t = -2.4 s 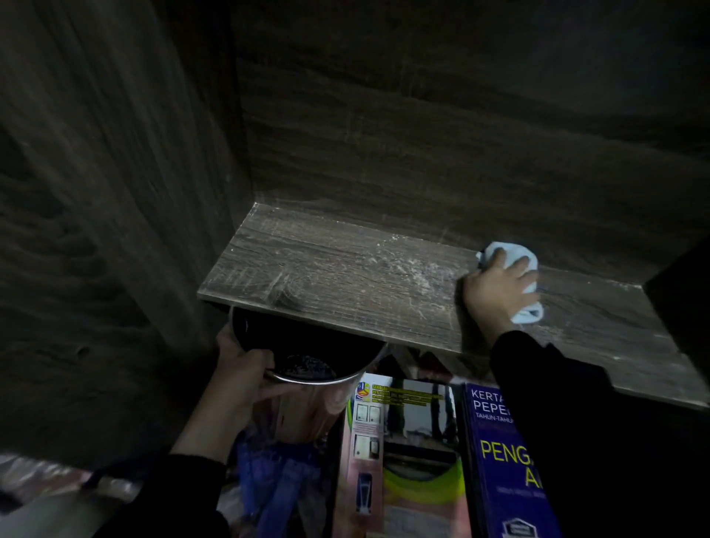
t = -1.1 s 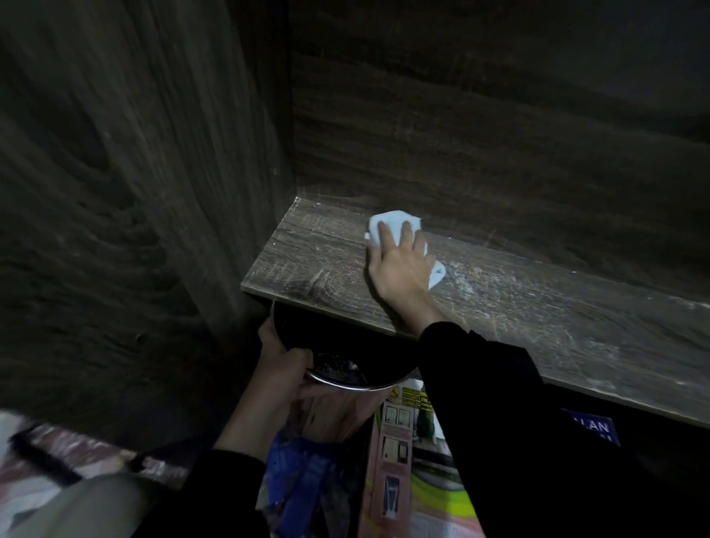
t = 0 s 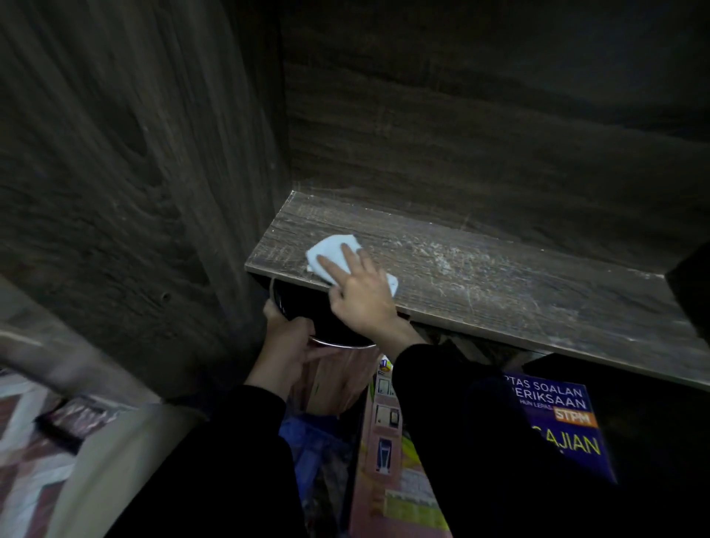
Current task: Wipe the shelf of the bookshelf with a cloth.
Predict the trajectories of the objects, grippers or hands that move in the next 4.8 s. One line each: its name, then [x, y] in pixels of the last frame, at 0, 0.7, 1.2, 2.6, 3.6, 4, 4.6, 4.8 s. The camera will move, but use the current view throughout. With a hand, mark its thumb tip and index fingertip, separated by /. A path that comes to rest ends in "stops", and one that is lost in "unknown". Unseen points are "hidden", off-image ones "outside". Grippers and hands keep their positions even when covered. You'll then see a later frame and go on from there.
light blue cloth: [344, 261] [644, 275] [544, 285] [628, 252] [651, 280] [545, 261] [661, 285] [656, 285]
wood-patterned waste bin with metal rim: [331, 346] [336, 346] [338, 348] [349, 347] stops
left hand: [311, 330]/[292, 293] [317, 334]/[300, 293] [319, 334]/[302, 294] [331, 325]/[305, 293] [328, 323]/[309, 291] stops
right hand: [334, 284]/[320, 248] [650, 288]/[660, 265] [516, 283]/[535, 260] [634, 264]/[645, 247] [632, 281]/[643, 262] [527, 265]/[530, 242] [623, 274]/[656, 270] [619, 272]/[646, 268]

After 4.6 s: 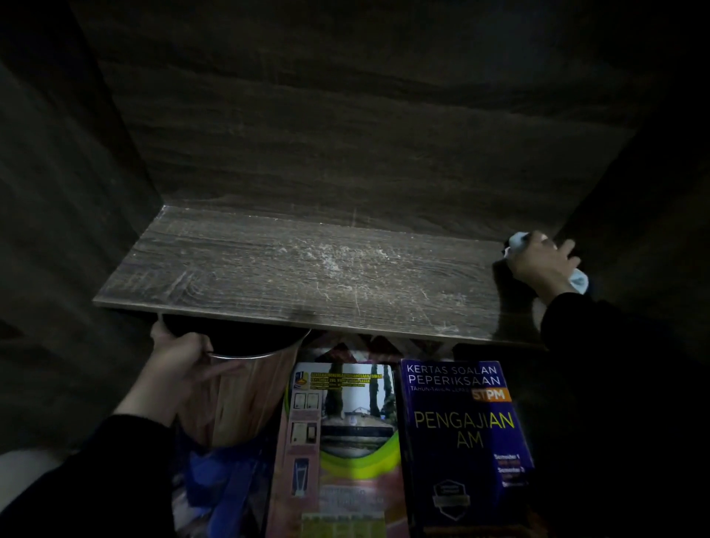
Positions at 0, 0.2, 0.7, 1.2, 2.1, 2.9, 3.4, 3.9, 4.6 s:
light blue cloth: [541, 257] [537, 258] [436, 249] [520, 261] [563, 257] [443, 260] [298, 232] [355, 241] [204, 304]
wood-patterned waste bin with metal rim: [233, 372] [235, 372] [233, 372] [235, 371] [234, 370] [234, 369] [226, 367] [227, 368] [211, 372]
left hand: [209, 349]/[191, 314] [207, 353]/[191, 312] [209, 351]/[189, 316] [211, 349]/[192, 314] [211, 347]/[188, 310] [211, 348]/[189, 309] [197, 354]/[178, 311] [192, 357]/[176, 316] [187, 352]/[168, 314]
right hand: [508, 252]/[538, 243] [505, 250]/[529, 242] [428, 250]/[419, 235] [494, 253]/[509, 248] [531, 252]/[544, 241] [410, 242]/[426, 234] [286, 223]/[286, 212] [324, 236]/[345, 217] [218, 319]/[180, 305]

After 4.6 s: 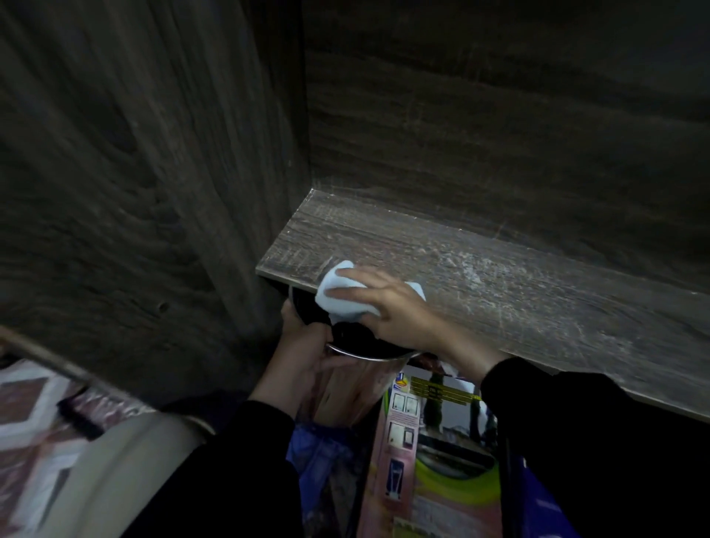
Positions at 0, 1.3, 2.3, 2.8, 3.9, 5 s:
light blue cloth: [353, 292] [327, 205] [288, 244] [401, 255] [419, 237] [332, 200]
wood-patterned waste bin with metal rim: [349, 359] [324, 349] [328, 346] stops
left hand: [335, 335]/[316, 294] [305, 334]/[290, 288] [303, 332]/[285, 283] [303, 334]/[288, 288] [306, 333]/[289, 285] [309, 331]/[287, 281]
right hand: [363, 310]/[330, 288] [311, 210]/[310, 188] [288, 256]/[264, 250] [397, 242]/[386, 231] [382, 210]/[395, 205] [318, 217]/[307, 191]

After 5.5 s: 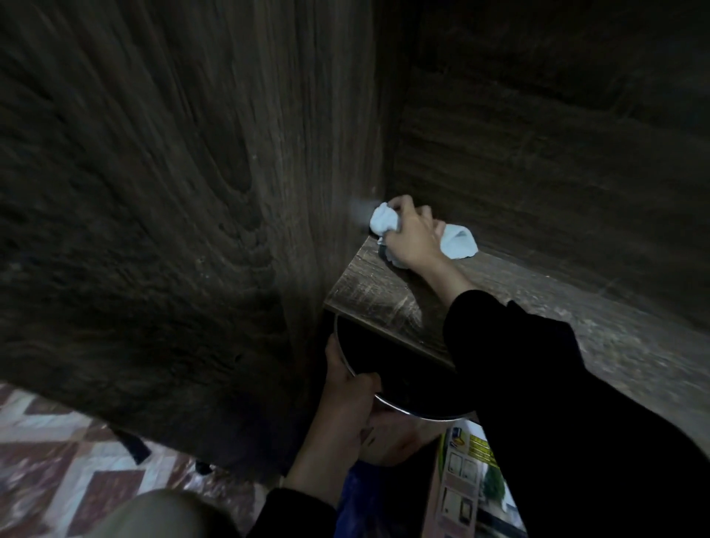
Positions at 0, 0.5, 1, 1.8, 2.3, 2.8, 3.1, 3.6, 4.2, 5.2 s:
light blue cloth: [416, 232] [394, 310] [450, 276] [431, 352] [493, 324] outside outside [510, 331] [467, 268] [368, 299]
wood-patterned waste bin with metal rim: [399, 399] [402, 403] [404, 405] [403, 418] [413, 419] [416, 422] [416, 422] [411, 423] [402, 410] [392, 409]
left hand: [376, 384]/[353, 321] [378, 382]/[354, 320] [374, 387]/[353, 326] [381, 394]/[364, 331] [392, 398]/[373, 339] [392, 398]/[381, 340] [393, 396]/[385, 342] [390, 401]/[380, 339] [376, 399]/[358, 337] [376, 382]/[347, 328]
right hand: [390, 231]/[389, 205] [414, 342]/[363, 319] [419, 279]/[422, 249] [452, 382]/[408, 363] [449, 333]/[461, 291] outside outside [468, 331]/[484, 295] [441, 275]/[446, 242] [362, 312]/[333, 295]

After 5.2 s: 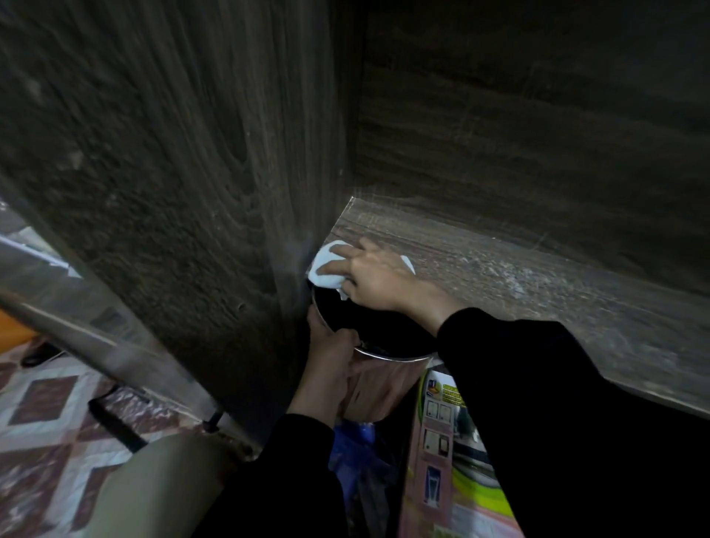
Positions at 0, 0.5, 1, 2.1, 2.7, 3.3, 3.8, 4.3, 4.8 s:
light blue cloth: [344, 266] [493, 254] [384, 293] [403, 292] outside [575, 274] [565, 280] [565, 280] [468, 247]
wood-patterned waste bin with metal rim: [373, 355] [382, 357] [390, 364] [394, 369] [402, 364] [401, 361] stops
left hand: [357, 332]/[328, 293] [358, 345]/[337, 298] [378, 336]/[355, 295] [383, 340]/[366, 296] [385, 339]/[373, 300] [384, 340]/[370, 296] [383, 345]/[373, 303] [382, 344]/[370, 297] [381, 344]/[361, 297]
right hand: [340, 277]/[313, 266] [500, 239]/[491, 218] [383, 319]/[359, 297] [413, 312]/[395, 281] outside [568, 270]/[559, 252] [528, 260]/[558, 250] [556, 257]/[560, 251] [456, 232]/[453, 224]

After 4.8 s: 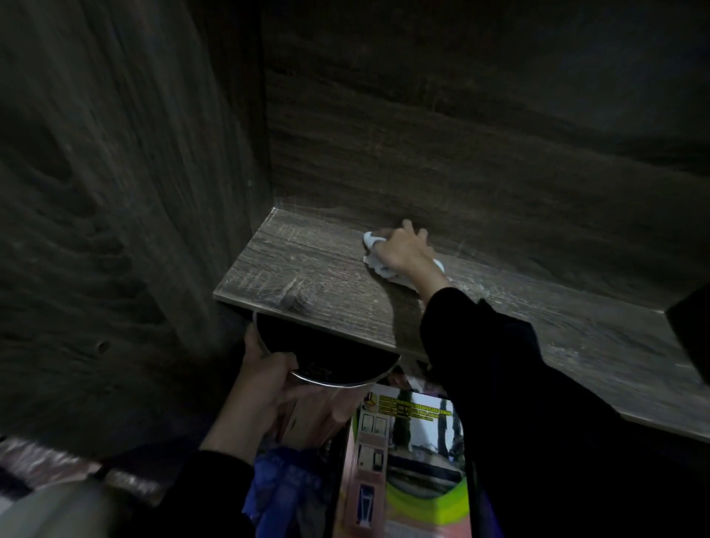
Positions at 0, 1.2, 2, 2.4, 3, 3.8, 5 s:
light blue cloth: [390, 257] [434, 287] [378, 290] [680, 373] [462, 315] [313, 245] [353, 247]
wood-patterned waste bin with metal rim: [322, 378] [318, 386] [315, 387] [312, 386] [315, 388] [291, 375] [298, 371]
left hand: [296, 366]/[278, 315] [287, 370]/[279, 322] [289, 370]/[280, 320] [287, 368]/[279, 321] [290, 370]/[280, 327] [266, 368]/[248, 316] [265, 367]/[248, 314]
right hand: [377, 242]/[376, 234] [442, 289]/[437, 262] [386, 302]/[379, 264] [656, 371]/[674, 349] [431, 311]/[450, 280] [298, 250]/[301, 222] [351, 235]/[348, 219]

